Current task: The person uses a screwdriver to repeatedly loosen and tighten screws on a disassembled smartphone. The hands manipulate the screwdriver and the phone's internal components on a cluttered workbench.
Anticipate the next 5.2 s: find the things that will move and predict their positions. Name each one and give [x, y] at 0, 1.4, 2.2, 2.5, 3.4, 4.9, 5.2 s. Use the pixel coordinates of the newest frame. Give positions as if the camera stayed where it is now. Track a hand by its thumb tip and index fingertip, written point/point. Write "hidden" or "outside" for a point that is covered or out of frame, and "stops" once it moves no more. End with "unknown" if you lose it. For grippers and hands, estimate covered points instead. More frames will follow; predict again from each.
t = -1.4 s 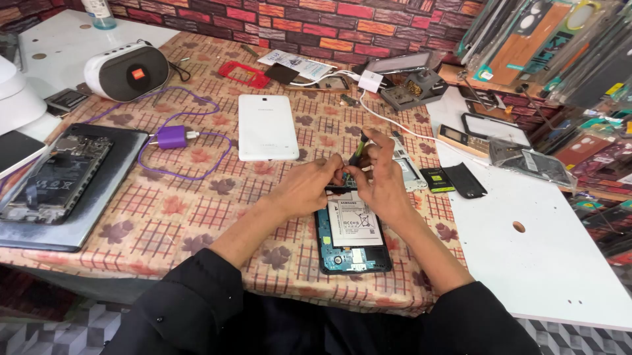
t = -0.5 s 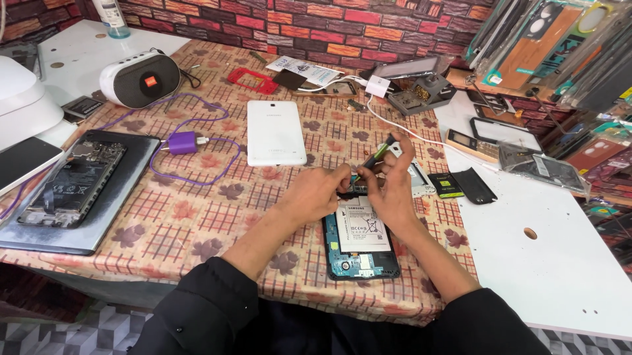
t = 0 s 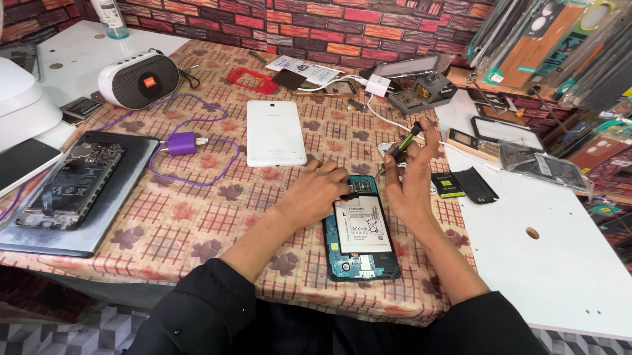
green and black precision screwdriver: [399, 149] [404, 253] [395, 258] [394, 258] outside hidden [401, 272]
left hand: [340, 202]/[342, 196] [347, 279]/[350, 269] [349, 280]/[349, 269] [347, 280]/[348, 269] [359, 262]/[361, 245] [325, 281]/[326, 268] [341, 267]/[341, 250]
right hand: [393, 159]/[424, 121] [389, 270]/[429, 225] [383, 276]/[417, 231] [381, 277]/[416, 232] [291, 338]/[282, 336] outside/[341, 325] [409, 283]/[447, 237]

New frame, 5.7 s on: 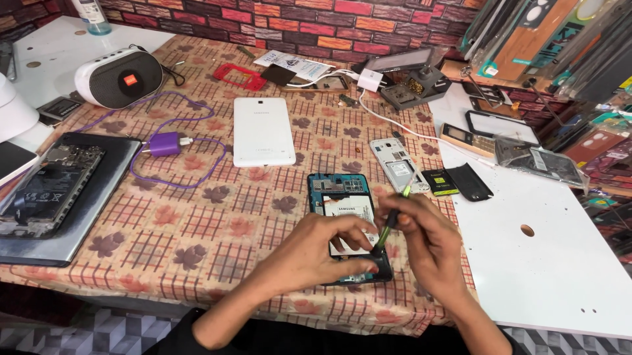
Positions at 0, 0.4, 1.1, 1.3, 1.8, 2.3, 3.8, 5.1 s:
green and black precision screwdriver: [391, 220] [378, 226] [378, 243] [377, 243] [373, 255] [375, 251] [377, 246] [370, 255]
left hand: [369, 274]/[373, 241] [378, 268]/[393, 231] [339, 284]/[346, 251] [341, 285]/[345, 251] [340, 286]/[349, 235] [343, 281]/[345, 240] [337, 281]/[339, 267] [341, 281]/[345, 271]
right hand: [399, 218]/[384, 201] [388, 227]/[381, 204] [377, 257]/[394, 215] [377, 260]/[394, 219] [372, 267]/[383, 237] [378, 256]/[392, 225] [372, 265]/[389, 225] [365, 280]/[384, 238]

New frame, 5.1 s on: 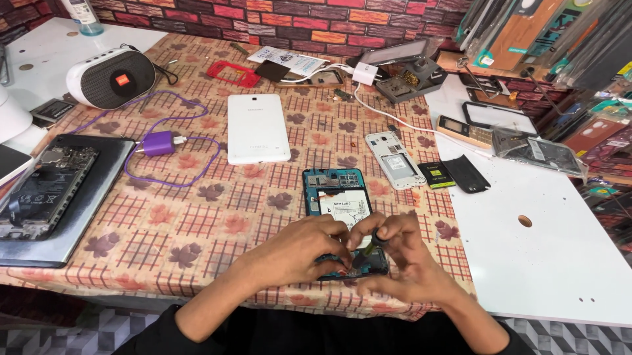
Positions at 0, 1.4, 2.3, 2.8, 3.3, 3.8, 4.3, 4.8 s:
green and black precision screwdriver: [367, 249] [392, 202] [376, 138] [374, 139] [372, 140] [368, 140] [347, 133] [349, 133]
left hand: [340, 277]/[344, 266] [318, 190]/[312, 184] [312, 170]/[319, 156] [313, 171]/[321, 157] [313, 169]/[318, 157] [319, 165]/[318, 159] [316, 168]/[315, 165] [317, 168]/[315, 166]
right hand: [364, 275]/[381, 232] [389, 214]/[413, 168] [371, 150]/[389, 106] [371, 154]/[387, 108] [368, 156]/[382, 111] [359, 147]/[385, 108] [337, 129]/[366, 98] [342, 132]/[367, 101]

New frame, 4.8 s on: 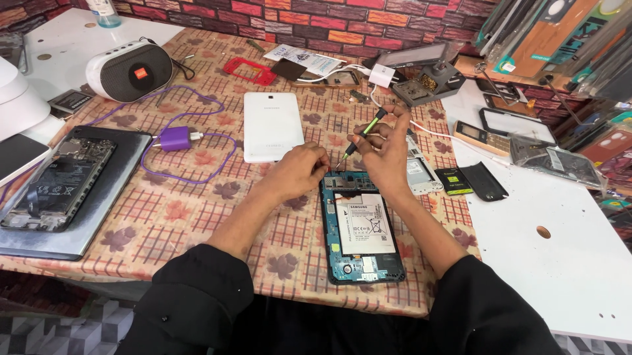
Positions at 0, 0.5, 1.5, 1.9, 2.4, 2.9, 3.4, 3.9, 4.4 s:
green and black precision screwdriver: [362, 135] [366, 137] [363, 138] [362, 137] [355, 135] [342, 135] [349, 133] [352, 134] [403, 224]
right hand: [355, 134]/[382, 103] [362, 135]/[389, 103] [359, 133]/[385, 102] [357, 135]/[384, 102] [344, 142]/[370, 106] [336, 134]/[349, 98] [334, 137]/[358, 100] [334, 141]/[361, 106] [387, 237]/[426, 198]

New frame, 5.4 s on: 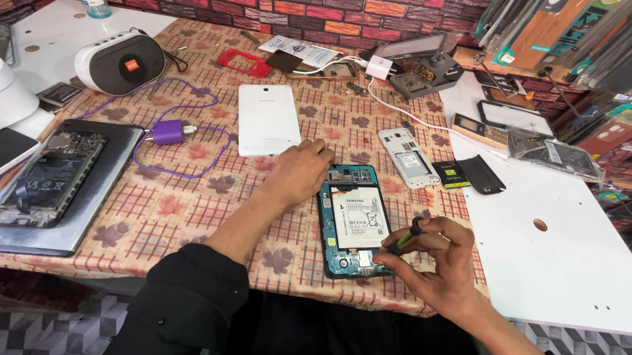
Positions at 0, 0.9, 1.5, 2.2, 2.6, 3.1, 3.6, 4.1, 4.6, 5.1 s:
green and black precision screwdriver: [400, 242] [400, 246] [400, 246] [397, 244] [443, 217] [446, 213] [443, 213] [436, 214] [417, 217] [407, 230]
left hand: [325, 168]/[326, 161] [340, 281]/[390, 204] [343, 283]/[388, 234] [349, 278]/[356, 266] [359, 266]/[370, 256] [359, 271]/[364, 263] [360, 271]/[356, 267] [363, 253]/[355, 245] [359, 261]/[356, 250] [362, 264]/[361, 235]
right hand: [385, 256]/[429, 225] [394, 261]/[411, 237] [399, 256]/[417, 232] [393, 255]/[418, 226] [445, 224]/[491, 192] [448, 217]/[491, 180] [446, 216]/[488, 179] [440, 216]/[481, 177] [414, 221]/[453, 192] [398, 241]/[433, 215]

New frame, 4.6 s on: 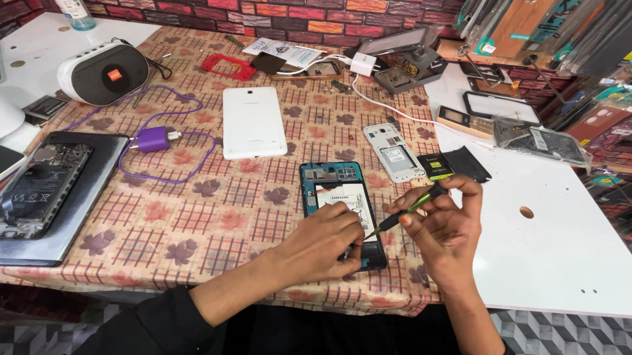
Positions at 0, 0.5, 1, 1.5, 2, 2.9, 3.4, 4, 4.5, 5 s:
green and black precision screwdriver: [406, 211] [397, 225] [397, 225] [395, 225] [415, 181] [366, 123] [363, 125] stops
left hand: [353, 257]/[350, 247] [356, 260]/[354, 232] [354, 262]/[354, 230] [355, 263]/[355, 228] [338, 211]/[339, 187] [331, 182]/[331, 162] [332, 181]/[334, 165] unknown
right hand: [403, 215]/[440, 184] [388, 236]/[421, 208] [387, 238]/[418, 211] [387, 237]/[417, 209] [415, 184]/[453, 149] [360, 129]/[381, 94] [356, 131]/[375, 97] [357, 134]/[372, 97] [349, 138]/[373, 100] [353, 132]/[365, 93]

